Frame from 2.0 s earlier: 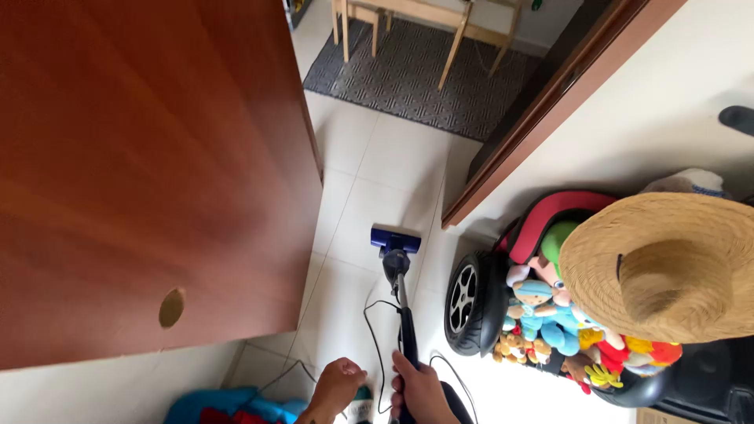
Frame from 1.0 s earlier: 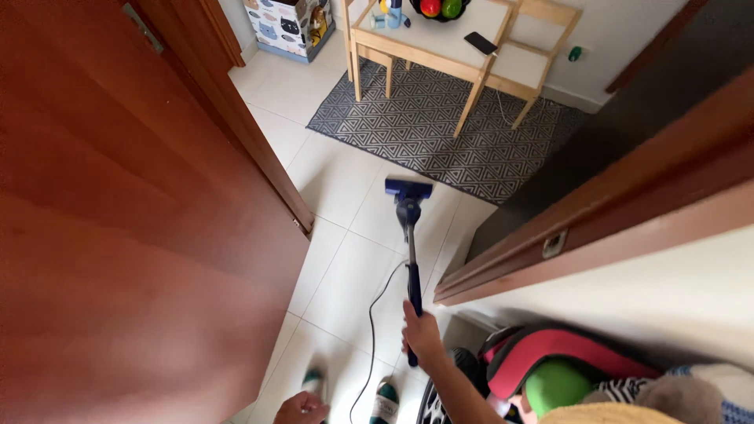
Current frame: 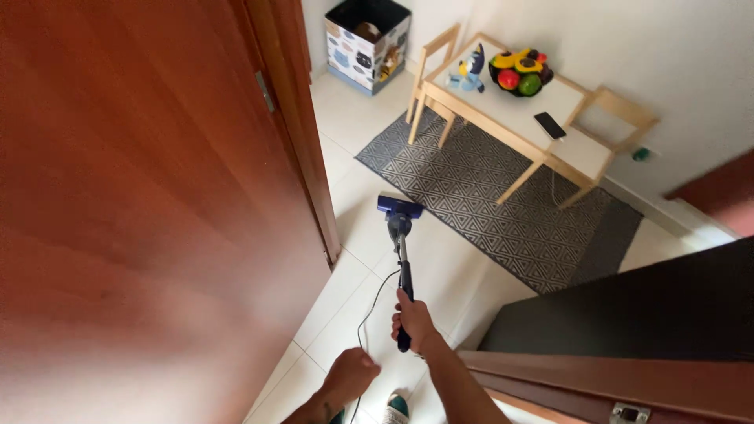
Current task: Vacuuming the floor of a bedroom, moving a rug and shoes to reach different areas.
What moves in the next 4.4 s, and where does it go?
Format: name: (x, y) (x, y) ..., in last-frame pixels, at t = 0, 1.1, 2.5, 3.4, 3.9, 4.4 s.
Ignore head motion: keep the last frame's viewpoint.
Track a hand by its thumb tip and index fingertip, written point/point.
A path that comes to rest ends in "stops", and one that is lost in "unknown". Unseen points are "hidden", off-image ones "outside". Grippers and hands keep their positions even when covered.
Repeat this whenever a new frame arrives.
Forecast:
blue stick vacuum cleaner: (401, 239) (411, 211) (421, 168) (320, 133) (206, 92) (286, 155)
left hand: (376, 371)/(371, 374) (371, 332)/(373, 332) (423, 275)/(422, 279) (368, 275)/(363, 278) unknown
right hand: (401, 290)/(399, 307) (476, 258)/(472, 266) (507, 191)/(513, 203) (387, 187)/(386, 197) (258, 127)/(271, 140) (360, 185)/(368, 200)

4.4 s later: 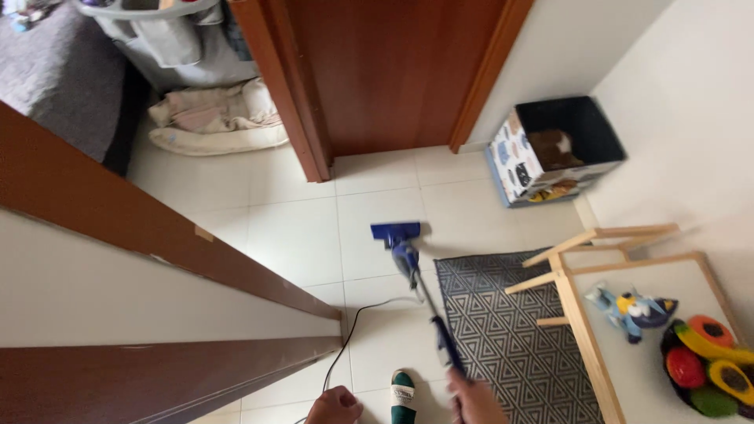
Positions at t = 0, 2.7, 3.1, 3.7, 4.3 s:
blue stick vacuum cleaner: (412, 270) (482, 309) (491, 290) (463, 285) (479, 252)
right hand: (451, 370)/(447, 394) (462, 378)/(461, 384) (456, 333)/(453, 345) (446, 353)/(438, 352) (506, 374)/(493, 378)

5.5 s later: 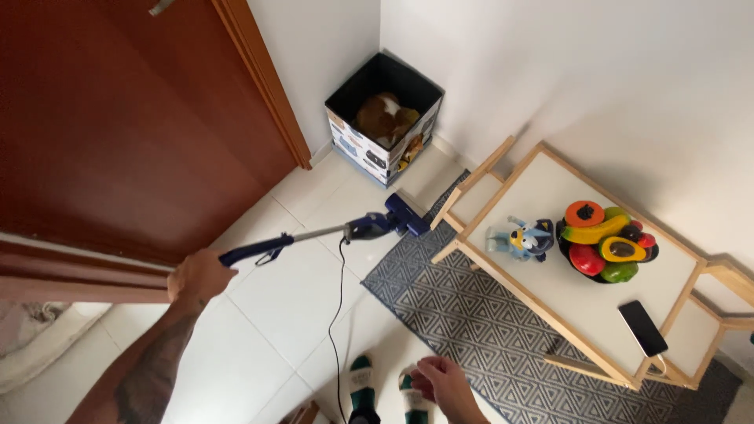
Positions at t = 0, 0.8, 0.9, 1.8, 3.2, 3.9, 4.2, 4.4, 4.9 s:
blue stick vacuum cleaner: (350, 228) (341, 229) (348, 224) (356, 226) (441, 185) (367, 221) (303, 265) (271, 291) (295, 254)
left hand: (235, 272)/(226, 268) (223, 287)/(214, 286) (229, 279)/(215, 272) (233, 271)/(224, 270) (394, 208)/(382, 220) (294, 256)/(278, 269) (208, 298)/(191, 325) (193, 333)/(177, 369) (348, 359)/(334, 338)
right hand: (423, 363)/(418, 365) (425, 374)/(421, 378) (425, 374)/(420, 379) (437, 380)/(432, 384) (446, 392)/(445, 393) (419, 383)/(418, 385) (367, 386)/(365, 389) (308, 392)/(305, 406) (326, 326)/(325, 349)

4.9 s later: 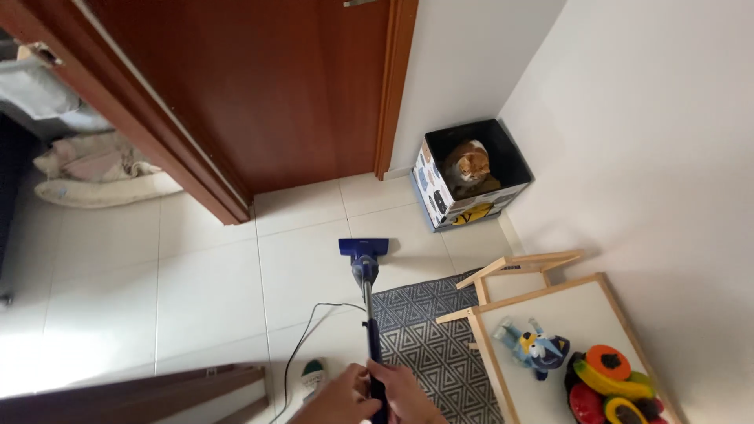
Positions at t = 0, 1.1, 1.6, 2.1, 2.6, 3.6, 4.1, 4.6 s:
blue stick vacuum cleaner: (366, 283) (388, 302) (310, 252) (332, 202) (202, 207) (76, 199) outside (6, 279)
left hand: (373, 408)/(365, 379) (398, 369)/(385, 369) (388, 329)/(383, 335) (339, 251)/(336, 254) (263, 268)/(264, 273) (150, 227)/(157, 234) (133, 256)/(142, 264) (108, 279)/(120, 286)
right hand: (368, 366)/(358, 387) (493, 281)/(497, 290) (387, 276)/(393, 291) (419, 153)/(423, 168) (289, 181)/(303, 192) (155, 151)/(178, 150) (67, 219)/(90, 220) (98, 208)/(122, 202)

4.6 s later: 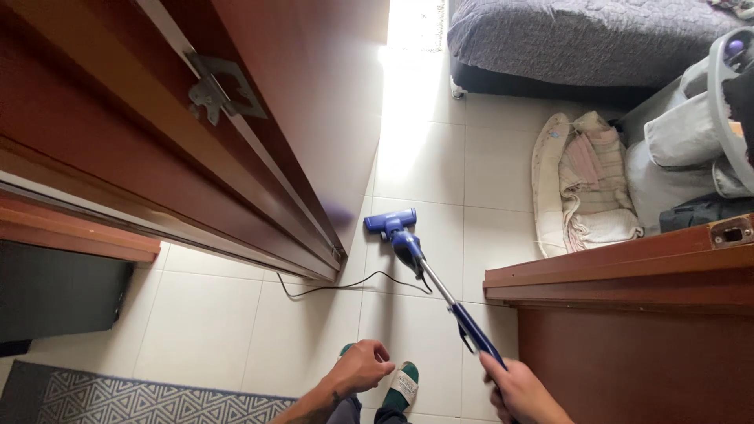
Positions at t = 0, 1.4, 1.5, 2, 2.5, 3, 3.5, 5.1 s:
blue stick vacuum cleaner: (418, 260) (406, 207) (412, 189) (441, 90) (487, 106) (509, 55) (526, 87) (586, 194)
left hand: (390, 367)/(384, 367) (385, 302)/(384, 305) (395, 292)/(388, 293) (384, 260)/(380, 259) (450, 197)/(444, 201) (449, 170)/(444, 175) (458, 165)/(451, 170) (550, 235)/(547, 228)
right hand: (484, 356)/(490, 385) (409, 261)/(397, 278) (407, 241)/(398, 254) (454, 159)/(453, 176) (510, 192)/(506, 211) (497, 117)/(491, 130) (548, 167)/(539, 185) (572, 273)/(553, 285)

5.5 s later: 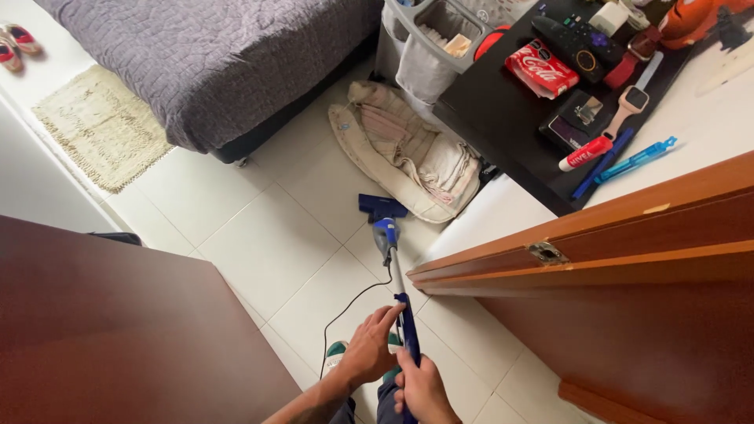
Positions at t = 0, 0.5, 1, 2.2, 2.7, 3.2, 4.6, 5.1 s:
blue stick vacuum cleaner: (391, 246) (410, 246) (400, 229) (269, 230) (207, 219) (208, 229) (71, 163) (80, 196)
left hand: (393, 355)/(401, 303) (426, 313)/(433, 281) (422, 298)/(414, 273) (295, 356)/(280, 351) (264, 315)/(255, 309) (203, 263)/(202, 261) (172, 224)/(171, 232) (146, 239)/(152, 241)
right hand: (405, 347)/(399, 365) (405, 311)/(397, 323) (391, 312)/(386, 323) (332, 306)/(345, 331) (284, 273)/(299, 296) (302, 227)/(325, 238) (136, 124)/(157, 123) (149, 226)/(161, 237)

